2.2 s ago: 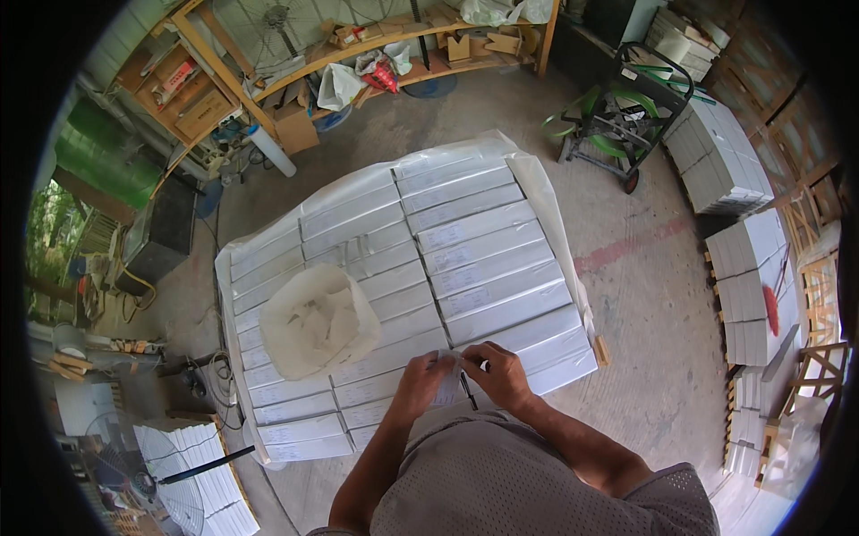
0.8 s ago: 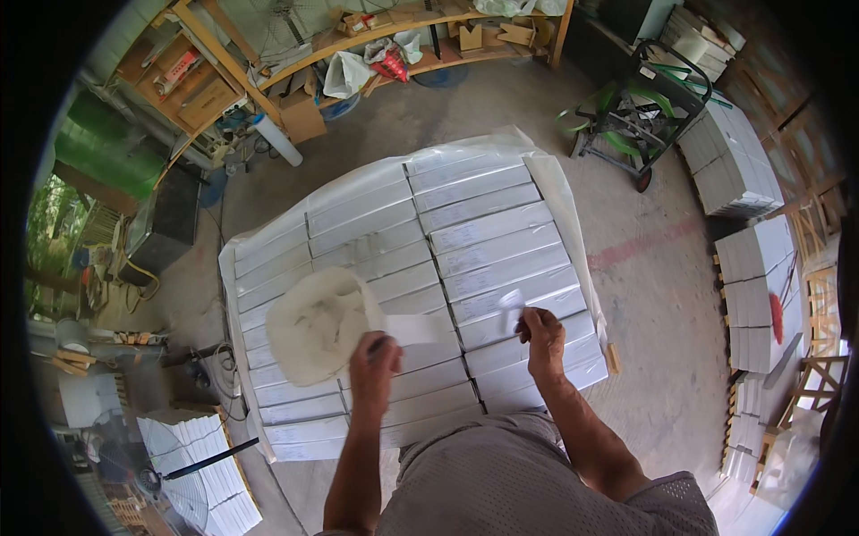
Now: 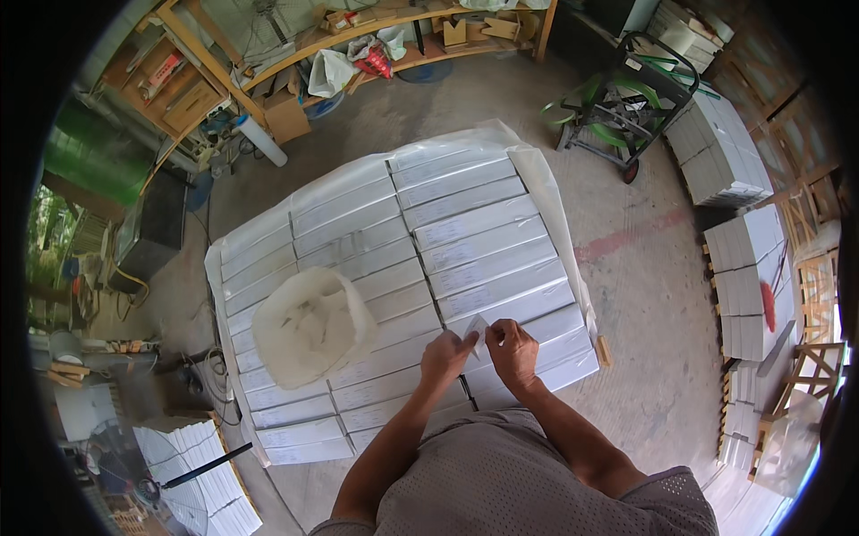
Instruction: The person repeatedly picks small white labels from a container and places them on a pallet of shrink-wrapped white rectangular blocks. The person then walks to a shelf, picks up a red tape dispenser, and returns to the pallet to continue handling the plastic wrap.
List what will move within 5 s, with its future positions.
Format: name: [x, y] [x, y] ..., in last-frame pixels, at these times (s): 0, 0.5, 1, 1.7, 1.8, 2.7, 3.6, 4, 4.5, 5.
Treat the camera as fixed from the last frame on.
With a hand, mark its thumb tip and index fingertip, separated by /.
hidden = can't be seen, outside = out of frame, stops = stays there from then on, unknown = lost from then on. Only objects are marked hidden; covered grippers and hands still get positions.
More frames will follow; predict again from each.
left hand: [475, 336]/[459, 349] [460, 335]/[456, 336] [461, 326]/[453, 328] [454, 331]/[442, 329] [453, 333]/[442, 329] [432, 337]/[468, 347] [443, 360]/[474, 362] [456, 367]/[467, 367] stops
right hand: [490, 329]/[498, 328] [501, 328]/[501, 333] [499, 327]/[504, 330] [503, 327]/[511, 326] [509, 327]/[516, 324] [458, 373]/[459, 358] [477, 357]/[476, 357] [475, 361]/[475, 361] [481, 360]/[469, 367] [477, 359]/[468, 368]

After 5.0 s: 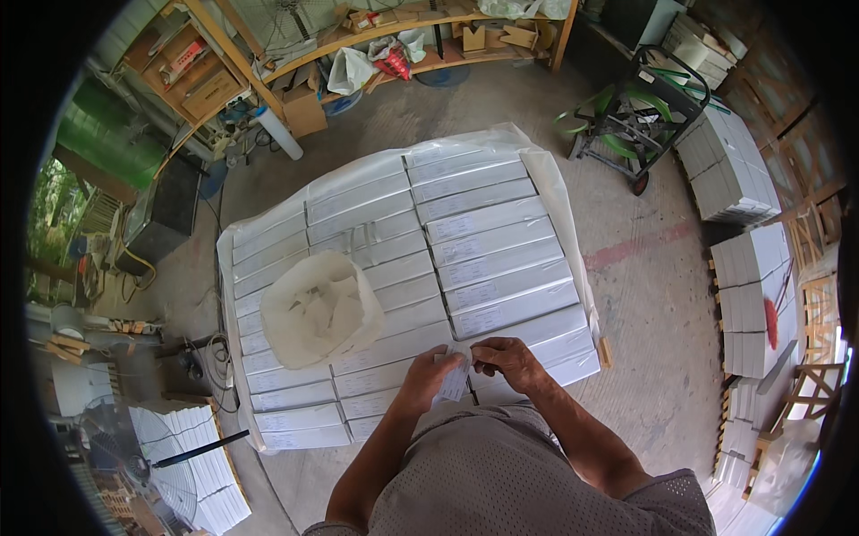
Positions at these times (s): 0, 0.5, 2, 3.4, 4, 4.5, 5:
small white printed label: [455, 378] [453, 375] [475, 364] [534, 303] [484, 346] stops
left hand: [459, 354]/[465, 360] [457, 354]/[458, 356] [470, 348]/[469, 351] [346, 314]/[341, 310] [473, 337]/[461, 347] [473, 360]/[466, 361] [471, 348]/[459, 352]
right hand: [480, 348]/[471, 358] [474, 353]/[472, 356] [479, 346]/[483, 346] [547, 301]/[538, 302] [500, 341]/[510, 341] [513, 352]/[513, 356] [510, 347]/[514, 350]

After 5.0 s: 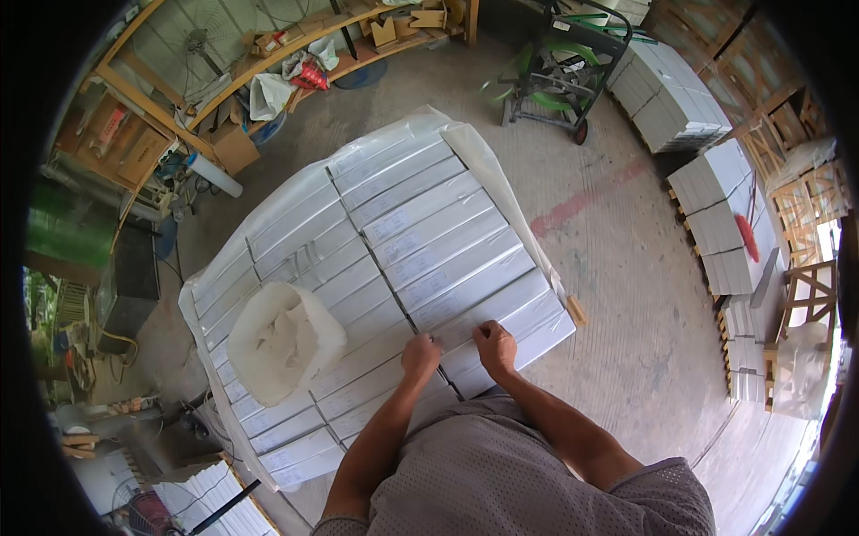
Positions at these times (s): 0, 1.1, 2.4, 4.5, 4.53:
left hand: [439, 339]/[430, 346] [429, 338]/[417, 347] [443, 366]/[457, 374] [445, 367]/[446, 368] [445, 367]/[446, 368]
right hand: [477, 329]/[482, 330] [448, 325]/[440, 329] [453, 363]/[451, 354] stops

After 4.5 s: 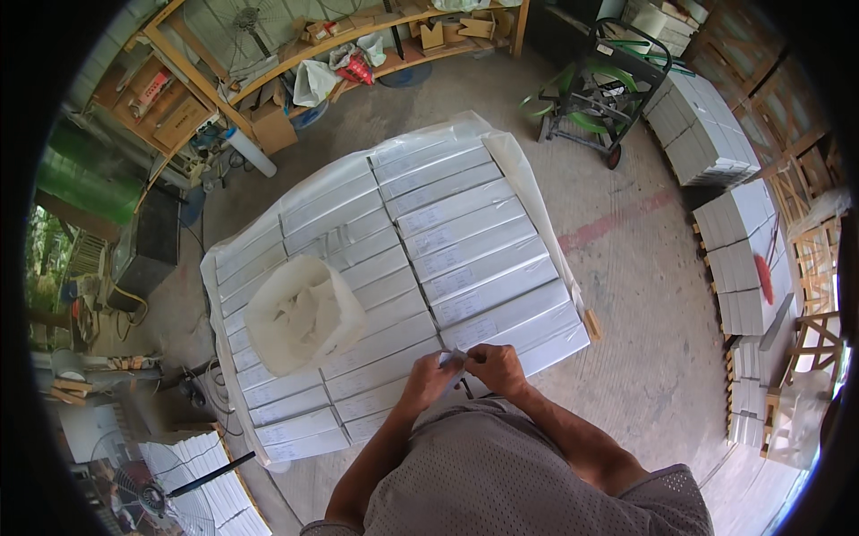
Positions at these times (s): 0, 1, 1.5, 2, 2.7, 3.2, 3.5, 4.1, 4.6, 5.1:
small white printed label: [451, 371] [450, 374] [454, 349] [514, 337] [486, 360] [480, 358] [481, 357] [481, 354] [478, 355] hidden
left hand: [461, 360]/[461, 362] [453, 354]/[463, 352] [436, 353]/[437, 353] [291, 323]/[278, 312] [473, 366]/[459, 364] [463, 355]/[453, 353] [464, 354]/[454, 353] [454, 355]/[442, 351] [430, 355]/[431, 365] [432, 338]/[457, 351]
right hand: [469, 360]/[470, 354] [468, 349]/[469, 347] [471, 338]/[472, 336] [526, 328]/[525, 328] [506, 352]/[509, 353] [503, 354]/[509, 353] [503, 353]/[508, 354] [505, 350]/[510, 347] [497, 340]/[488, 341] [462, 367]/[465, 359]

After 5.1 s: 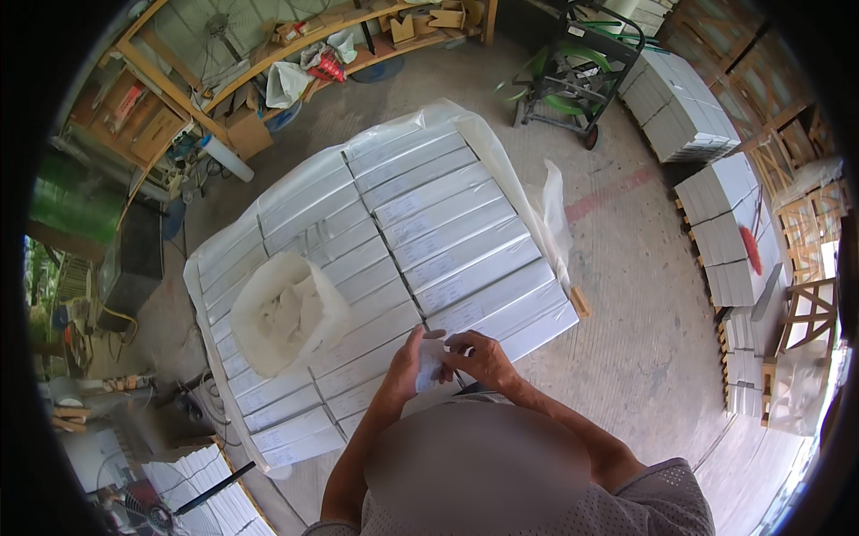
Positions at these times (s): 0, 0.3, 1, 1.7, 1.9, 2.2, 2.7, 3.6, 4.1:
small white printed label: [429, 362] [440, 355] [438, 357] [434, 355] [433, 355] [435, 353] [436, 353] [459, 359] [511, 299]
left hand: [418, 326]/[444, 337] [445, 343]/[457, 354] [444, 346]/[455, 354] [441, 344]/[449, 352] [441, 347]/[450, 353] [442, 349]/[449, 356] [438, 343]/[447, 351] [440, 344]/[441, 346] [291, 318]/[288, 317]
right hand: [450, 353]/[453, 345] [457, 343]/[455, 341] [457, 341]/[451, 347] [453, 340]/[448, 345] [452, 343]/[448, 347] [451, 345]/[452, 345] [457, 341]/[456, 336] [449, 339]/[452, 336] [517, 297]/[510, 301]

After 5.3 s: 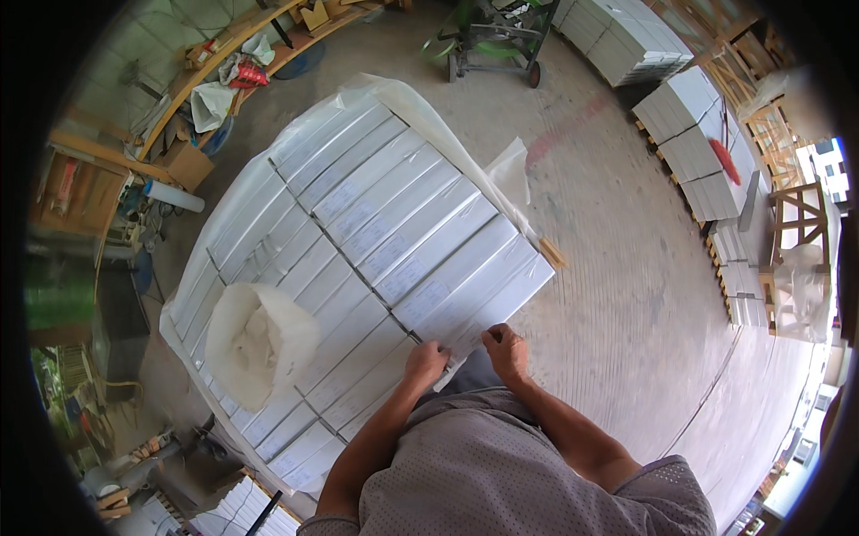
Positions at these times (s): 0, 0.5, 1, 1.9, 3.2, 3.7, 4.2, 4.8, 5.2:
translucent white plastic container: [260, 346] [260, 346] [260, 346] [260, 346] [260, 346] [260, 346] [258, 339] [374, 338] [451, 349]
left hand: [449, 349]/[443, 353] [447, 347]/[439, 350] [448, 349]/[441, 351] [444, 347]/[437, 350] [418, 345]/[421, 355] [303, 387]/[324, 384] [276, 385]/[277, 377] [372, 396]/[346, 384] [409, 404]/[384, 383]
right hand: [485, 333]/[491, 334] [484, 334]/[491, 333] [485, 334]/[492, 333] [482, 334]/[491, 333] [445, 344]/[441, 349] [454, 313]/[452, 315] [437, 311]/[435, 312] [463, 317]/[452, 308] [505, 377]/[508, 369]

